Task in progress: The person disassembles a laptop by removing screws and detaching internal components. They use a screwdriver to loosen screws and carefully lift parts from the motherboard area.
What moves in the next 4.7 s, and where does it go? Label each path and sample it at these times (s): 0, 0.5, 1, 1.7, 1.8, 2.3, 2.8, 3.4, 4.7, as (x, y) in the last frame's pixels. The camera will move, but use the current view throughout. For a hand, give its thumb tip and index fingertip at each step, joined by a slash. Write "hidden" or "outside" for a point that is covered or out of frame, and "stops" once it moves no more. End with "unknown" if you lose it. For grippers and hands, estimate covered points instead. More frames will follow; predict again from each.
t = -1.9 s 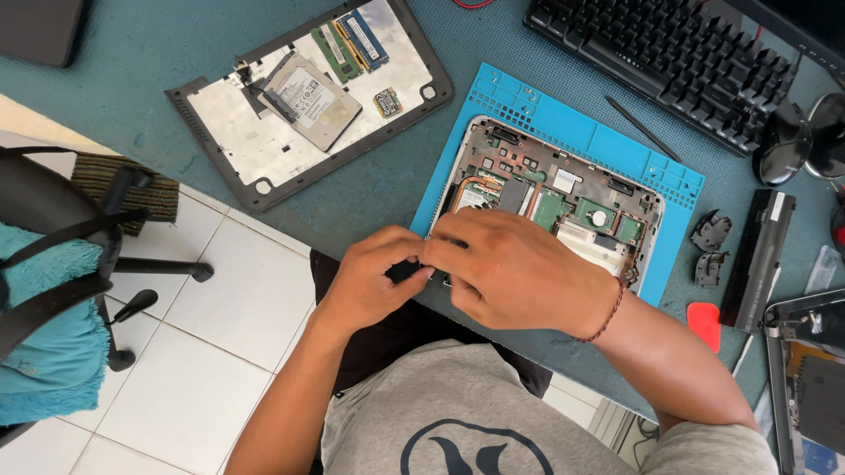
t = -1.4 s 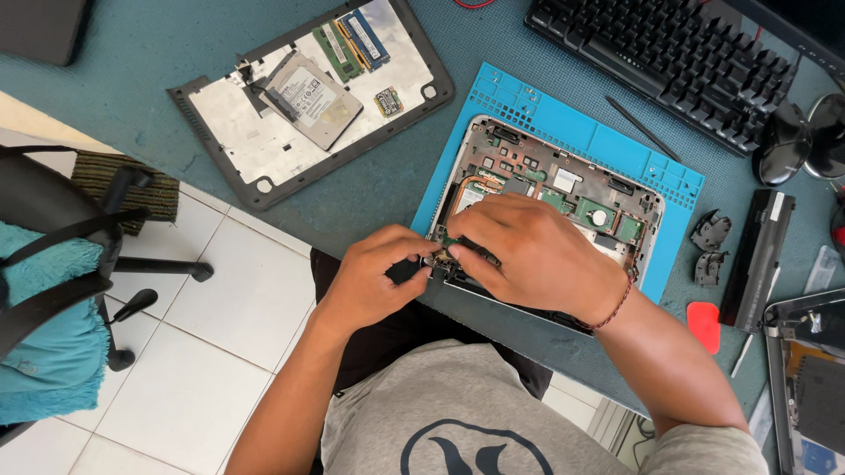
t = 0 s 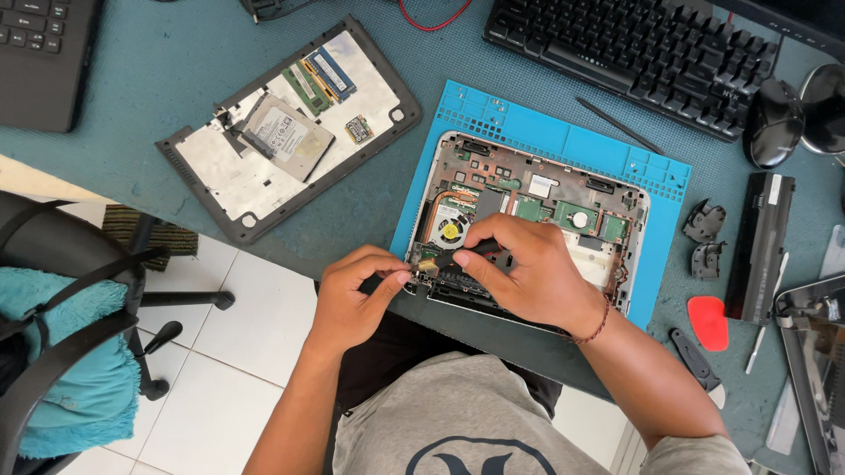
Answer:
black screwdriver with gold collar: (452, 257) (448, 256) (446, 253) (447, 255) (450, 257) (573, 189) (586, 186) stops
left hand: (407, 271)/(409, 270) (403, 267)/(405, 266) (397, 264)/(398, 261) (395, 261)/(397, 258) (396, 265)/(398, 262) (468, 158)/(473, 164) (481, 122)/(476, 131) (490, 121)/(500, 116) (496, 118)/(496, 122)
right hand: (459, 253)/(467, 245) (460, 259)/(461, 247) (460, 256)/(465, 241) (462, 259)/(460, 245) (465, 261)/(460, 248) (593, 196)/(603, 187) (603, 194)/(615, 185) stops

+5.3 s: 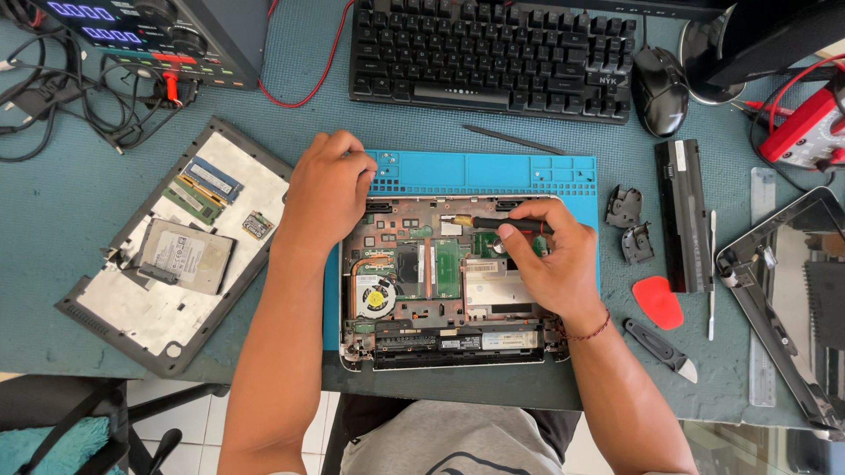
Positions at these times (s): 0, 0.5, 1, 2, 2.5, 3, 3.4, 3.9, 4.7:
black screwdriver with gold collar: (486, 223) (483, 224) (485, 225) (502, 209) (589, 185) (572, 185) stops
left hand: (369, 176)/(369, 178) (391, 172)/(394, 177) (370, 168)/(371, 174) (384, 173)/(388, 176) (335, 157)/(345, 166) (365, 229)/(345, 204) (379, 247)/(353, 203) (384, 253)/(354, 203) (376, 302)/(378, 243)
right hand: (507, 225)/(514, 216) (504, 225)/(512, 218) (508, 226)/(514, 219) (520, 215)/(528, 206) (600, 202)/(610, 194) (575, 195)/(578, 186) (571, 196)/(574, 187) (574, 200)/(576, 194) (579, 195)/(582, 192)

